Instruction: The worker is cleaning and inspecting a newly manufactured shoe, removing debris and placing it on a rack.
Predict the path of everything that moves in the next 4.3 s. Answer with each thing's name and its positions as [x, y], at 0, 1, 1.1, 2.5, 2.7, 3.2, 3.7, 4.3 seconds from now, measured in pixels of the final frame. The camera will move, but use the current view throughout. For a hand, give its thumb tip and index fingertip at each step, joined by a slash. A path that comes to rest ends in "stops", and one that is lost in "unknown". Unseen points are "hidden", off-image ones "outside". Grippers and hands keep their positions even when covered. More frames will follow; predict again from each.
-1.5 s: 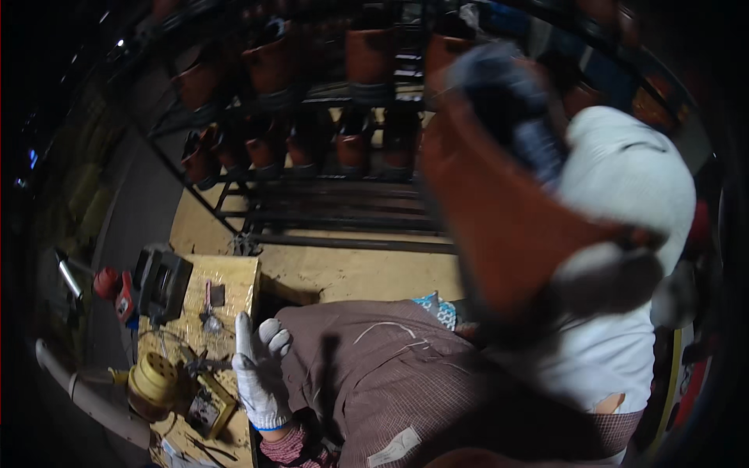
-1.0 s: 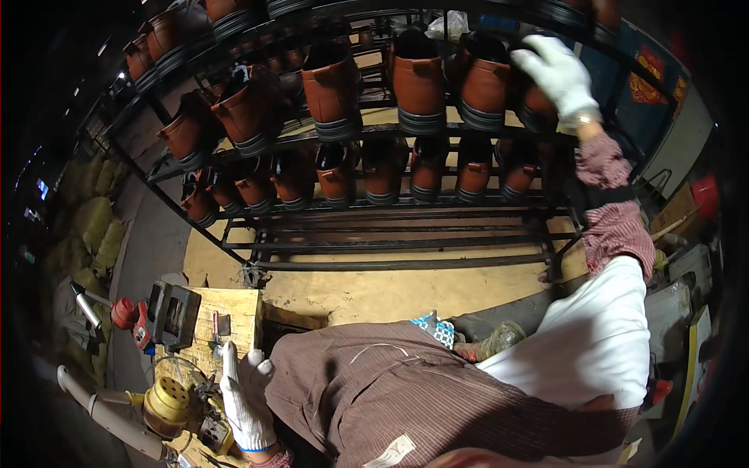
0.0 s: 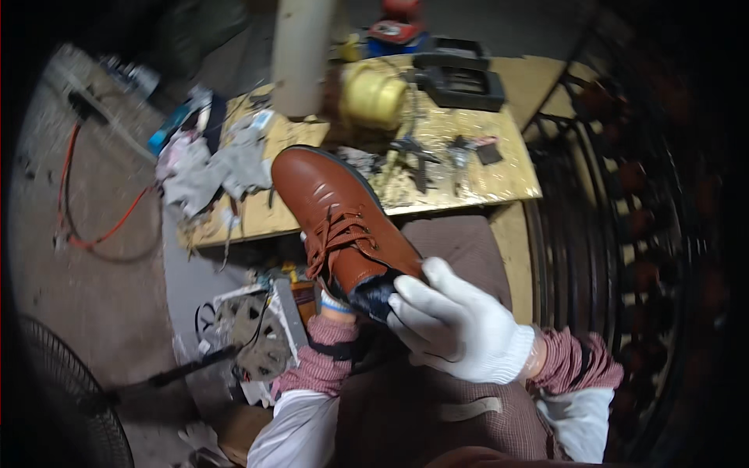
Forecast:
brown leather shoe: [348, 232] [323, 205] [320, 202] [283, 187] [266, 198] [271, 189] [317, 250] hidden
left hand: [306, 265]/[328, 251] [265, 204]/[299, 185] [266, 196]/[295, 178] [260, 202]/[238, 197] [223, 210]/[231, 196] [231, 202]/[253, 181] [291, 267]/[296, 231] [538, 237]/[550, 215]
right hand: [427, 364]/[414, 315] [480, 296]/[482, 270] [482, 298]/[484, 272] [394, 274]/[389, 262] [451, 309]/[449, 302] [496, 304]/[498, 286] [454, 312]/[450, 270] unknown

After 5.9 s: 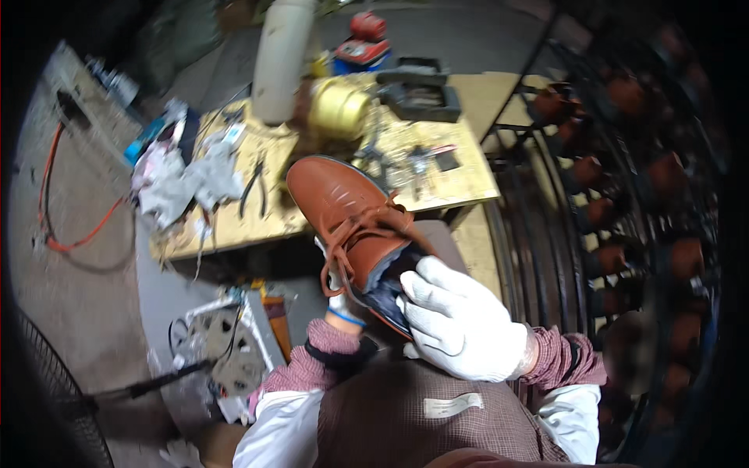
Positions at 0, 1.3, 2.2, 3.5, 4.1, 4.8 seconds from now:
brown leather shoe: [360, 240] hidden [284, 244] [245, 146] [254, 216] [261, 233]
right hand: [441, 353]/[424, 325] [442, 281]/[442, 266] [444, 290]/[446, 278] [433, 287]/[435, 275] [436, 289]/[438, 277] [345, 215]/[331, 177]

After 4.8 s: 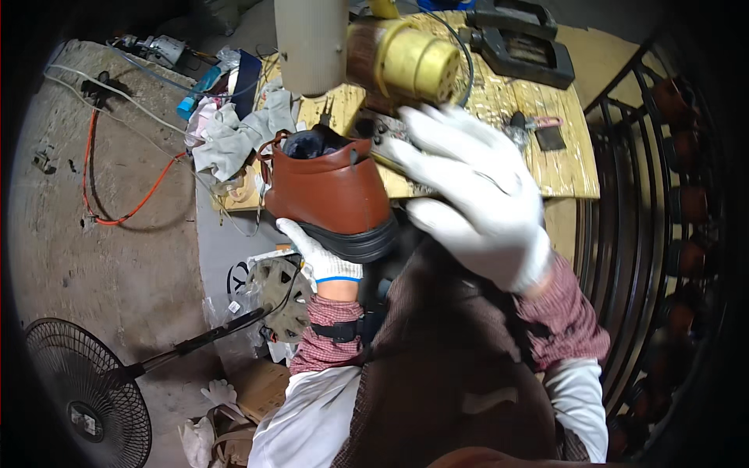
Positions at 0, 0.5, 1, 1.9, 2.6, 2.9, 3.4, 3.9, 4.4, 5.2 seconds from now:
brown leather shoe: [330, 193] [425, 253] hidden hidden hidden hidden hidden hidden hidden hidden
brown leather shoe: hidden hidden hidden hidden [378, 203] [363, 157] [330, 185] [357, 151] [307, 94] [305, 146]
left hand: [277, 216]/[310, 181] [345, 232]/[407, 210] [663, 388]/[686, 324] [548, 324]/[581, 256] [345, 215]/[383, 198] [325, 181]/[359, 161] [288, 204]/[331, 166] [298, 151]/[324, 133] [259, 85]/[250, 99] [243, 160]/[260, 143]
right hand: [422, 217]/[410, 167] [477, 341]/[493, 284] unknown

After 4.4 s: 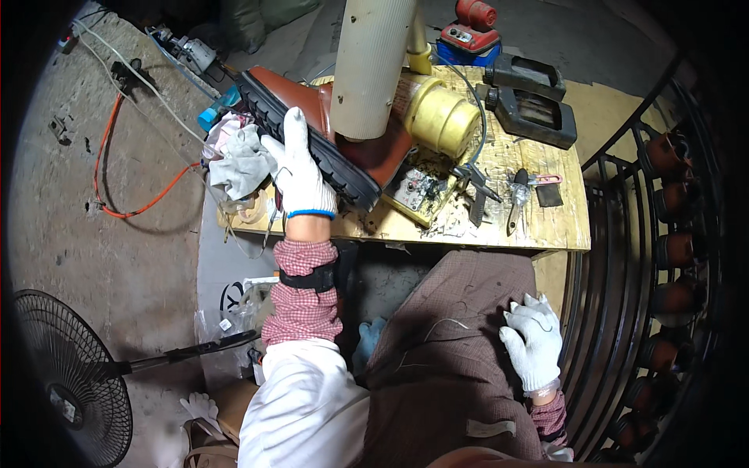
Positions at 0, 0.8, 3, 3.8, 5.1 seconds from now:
brown leather shoe: [328, 135] [322, 183] [380, 274] hidden hidden
left hand: [287, 119]/[271, 130] [264, 189]/[278, 175] [336, 265]/[369, 254] unknown
right hand: [503, 332]/[511, 318] [468, 338]/[470, 330] [488, 318]/[498, 280] unknown

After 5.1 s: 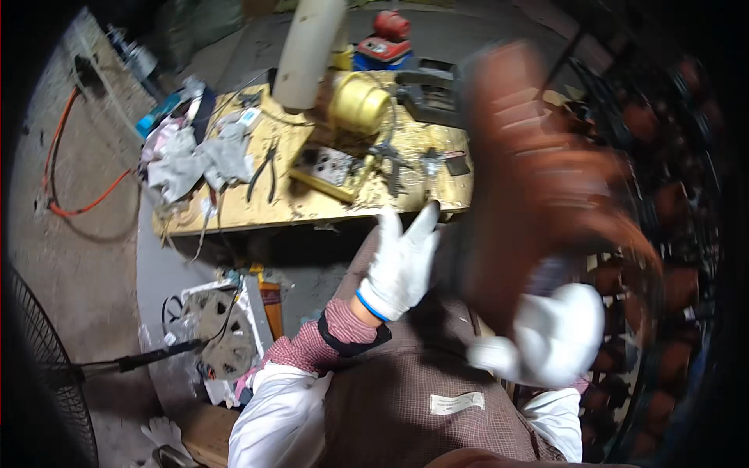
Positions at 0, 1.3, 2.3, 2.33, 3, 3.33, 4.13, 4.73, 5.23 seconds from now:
brown leather shoe: [541, 193] [315, 222] [261, 125] [263, 127] [258, 172] [286, 161] [308, 227] [331, 281] [336, 285]
small brush: [431, 167] [431, 167] [431, 167] [431, 167] [431, 167] [427, 165] [449, 211] [418, 233] [394, 219]
left hand: [383, 214]/[439, 207] [262, 220]/[312, 203] [236, 110]/[213, 127] [235, 110]/[215, 124] [231, 176]/[214, 181] [286, 169]/[239, 148] [263, 230]/[303, 214] [298, 262]/[321, 269] [310, 261]/[332, 274]
right hand: [442, 377]/[453, 338] [423, 301]/[423, 271] [419, 281]/[418, 253] [417, 278]/[416, 248] [412, 271]/[412, 263] [425, 190]/[438, 162] [456, 226]/[459, 210] [427, 250]/[422, 247] [399, 235]/[400, 233]

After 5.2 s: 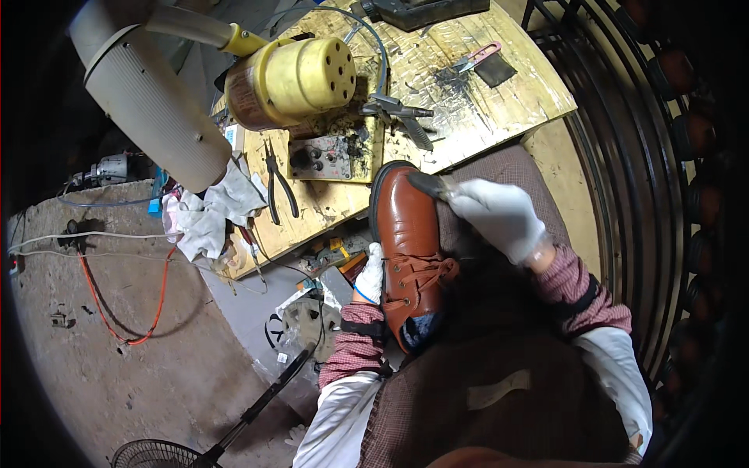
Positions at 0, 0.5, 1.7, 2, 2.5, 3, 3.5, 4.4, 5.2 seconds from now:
brown leather shoe: [410, 252] [403, 253] [408, 253] [409, 252] [411, 251] [409, 253] [407, 254] [415, 248] [379, 230]
small brush: [435, 188] [428, 180] [426, 196] [432, 196] [437, 163] [430, 165] [430, 192] [467, 192] [471, 90]
left hand: [372, 240]/[402, 239] [378, 254]/[397, 248] [379, 249]/[396, 246] [379, 248]/[395, 249] [374, 247]/[387, 242] [381, 248]/[394, 245] [378, 250]/[389, 248] [376, 238]/[393, 238] [355, 235]/[382, 215]
right hand: [451, 204]/[451, 198] [450, 197]/[453, 197] [447, 210]/[454, 210] [456, 217]/[457, 210] [457, 187]/[456, 177] [450, 191]/[456, 188] [454, 209]/[452, 195] [482, 204]/[480, 196] [505, 317]/[465, 304]

